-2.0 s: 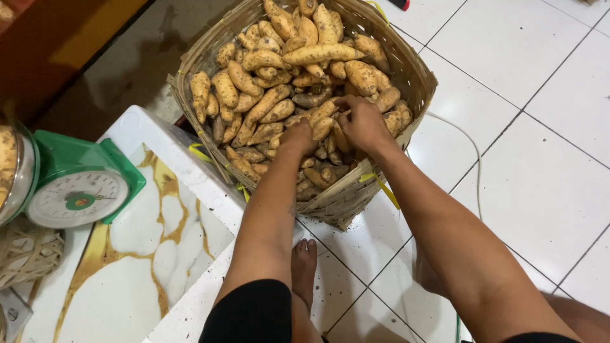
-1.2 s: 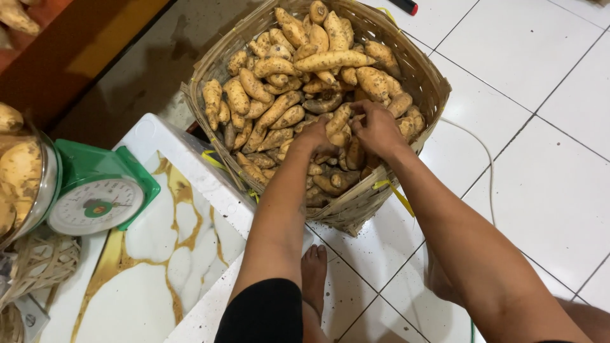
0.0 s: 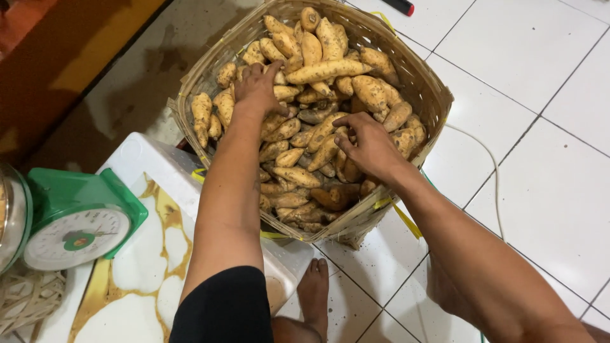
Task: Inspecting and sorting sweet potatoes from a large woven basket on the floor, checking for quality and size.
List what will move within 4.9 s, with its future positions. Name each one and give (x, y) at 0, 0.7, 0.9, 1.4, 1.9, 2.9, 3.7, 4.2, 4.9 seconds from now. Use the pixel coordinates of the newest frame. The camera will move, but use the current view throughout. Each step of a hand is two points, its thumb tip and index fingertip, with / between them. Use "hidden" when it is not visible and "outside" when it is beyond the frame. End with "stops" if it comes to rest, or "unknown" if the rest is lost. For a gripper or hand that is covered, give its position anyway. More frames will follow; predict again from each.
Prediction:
plump sweet potato with dirt patches: (370, 92) hidden hidden hidden hidden (339, 135) (317, 133) (313, 185) (313, 207)
long slender sweet potato: (327, 71) (310, 86) (293, 121) (294, 202) (294, 202) (294, 202) (294, 202) hidden hidden
left hand: (285, 118)/(278, 63) (293, 72)/(283, 53) (283, 74)/(276, 64) (284, 142)/(275, 145) (297, 154)/(288, 130) (296, 162)/(275, 123) (340, 168)/(314, 114) (336, 206)/(308, 147) (339, 228)/(301, 174)
right hand: (338, 138)/(340, 123) (317, 105)/(312, 54) (321, 123)/(291, 84) (324, 116)/(320, 104) (348, 88)/(346, 75) (344, 137)/(347, 118) (327, 155)/(332, 120) (334, 169)/(328, 154) (352, 188)/(346, 184)

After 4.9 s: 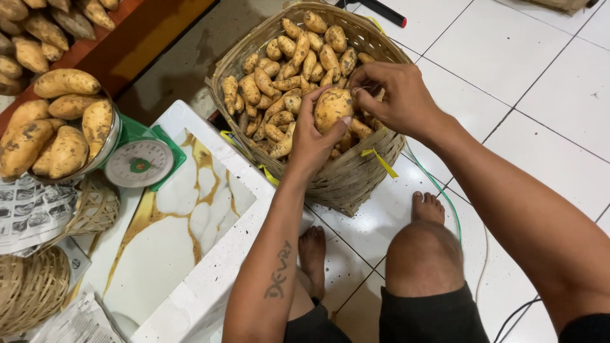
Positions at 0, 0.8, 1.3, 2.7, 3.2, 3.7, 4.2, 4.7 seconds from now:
left hand: (349, 123)/(328, 88) (338, 122)/(323, 90) (339, 108)/(327, 82) (343, 113)/(321, 82) (346, 112)/(331, 82) (362, 120)/(344, 87) (319, 93)/(330, 84) (317, 95)/(327, 86)
right hand: (360, 94)/(356, 92) (355, 99)/(349, 98) (354, 102)/(343, 83) (361, 97)/(354, 83) (358, 98)/(357, 97) (370, 96)/(361, 94) (358, 99)/(350, 73) (349, 105)/(345, 86)

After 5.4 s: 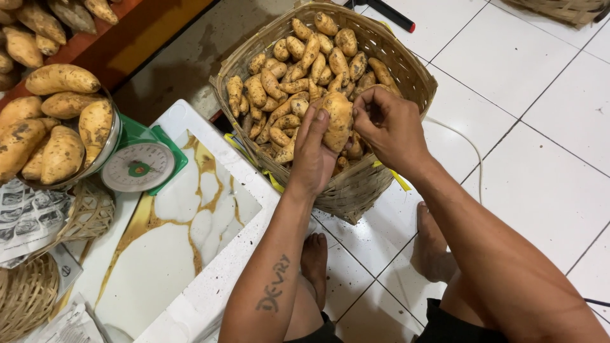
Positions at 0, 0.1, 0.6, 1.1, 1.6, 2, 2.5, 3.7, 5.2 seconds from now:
plump sweet potato with dirt patches: (336, 120) (338, 121) (340, 123) (342, 126) (342, 115) (328, 110) (325, 122) stops
left hand: (324, 111)/(332, 95) (322, 110)/(338, 93) (321, 108)/(338, 95) (316, 114)/(337, 108) (335, 108)/(348, 117) (307, 110)/(325, 112) (306, 111)/(326, 101) (304, 108)/(308, 86) (304, 108)/(318, 106)
right hand: (356, 113)/(355, 112) (359, 108)/(356, 108) (337, 119)/(327, 89) (364, 95)/(330, 92) (348, 114)/(338, 85) (334, 122)/(329, 90) (335, 132)/(335, 110) (344, 122)/(343, 118) (352, 119)/(346, 116)

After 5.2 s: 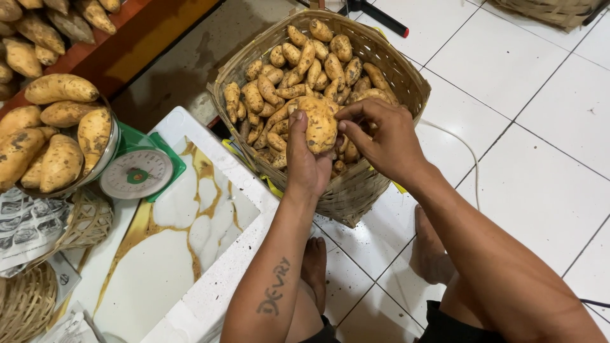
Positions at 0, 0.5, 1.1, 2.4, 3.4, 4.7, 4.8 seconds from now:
plump sweet potato with dirt patches: (318, 124) (324, 124) (317, 120) (325, 121) (332, 119) (337, 112) (338, 111)
left hand: (299, 112)/(313, 110) (305, 112)/(316, 99) (316, 113)/(306, 97) (319, 116)/(309, 98) (330, 118)/(324, 91) (323, 105)/(326, 95) (325, 103)/(332, 89)
right hand: (346, 121)/(340, 119) (346, 118)/(346, 118) (338, 125)/(338, 117) (355, 111)/(346, 117) (348, 112)/(348, 104) (338, 119)/(343, 91) (339, 118)/(340, 87)

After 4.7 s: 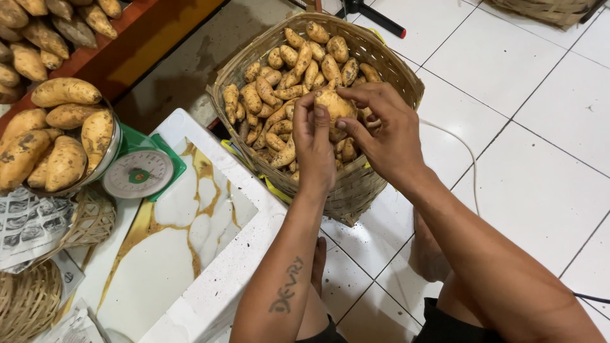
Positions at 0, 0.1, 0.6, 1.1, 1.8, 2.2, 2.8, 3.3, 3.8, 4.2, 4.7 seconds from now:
plump sweet potato with dirt patches: (335, 111) (335, 110) (336, 121) (326, 126) (342, 121) (338, 113) (346, 119) (359, 127) (358, 123) (361, 129) (362, 128)
left hand: (321, 105)/(325, 95) (322, 102)/(330, 89) (320, 109)/(330, 86) (308, 110)/(309, 97) (330, 112)/(341, 98) (343, 114)/(337, 91) (361, 124)/(337, 91) (376, 136)/(350, 108) (376, 132)/(349, 107) (376, 139)/(354, 108) (376, 138)/(355, 109)
right hand: (336, 118)/(341, 91) (337, 118)/(338, 87) (340, 114)/(324, 89) (321, 134)/(309, 103) (343, 120)/(338, 100) (356, 113)/(351, 94) (367, 105)/(341, 93) (377, 115)/(352, 108) (388, 100)/(352, 101) (378, 107)/(361, 114) (377, 106)/(359, 113)

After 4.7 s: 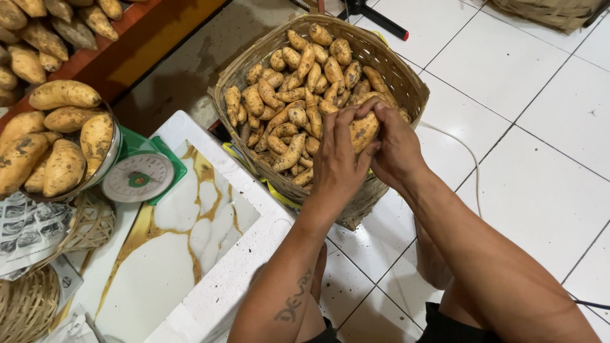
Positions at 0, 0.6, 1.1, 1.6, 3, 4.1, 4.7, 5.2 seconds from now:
plump sweet potato with dirt patches: (363, 131) (333, 123) (346, 116) (339, 119) (353, 132) hidden (321, 132) (329, 125)
left hand: (377, 140)/(356, 111) (322, 112)/(328, 99) (339, 118)/(330, 95) (321, 116)/(328, 92) (345, 120)/(349, 101) (306, 114)/(310, 111) (306, 118)/(314, 113) (318, 120)/(336, 113)
right hand: (378, 108)/(360, 115) (351, 129)/(341, 92) (356, 115)/(341, 86) (336, 129)/(334, 89) (375, 100)/(348, 102) (312, 165)/(311, 120) (321, 148)/(320, 110) (337, 128)/(338, 92)

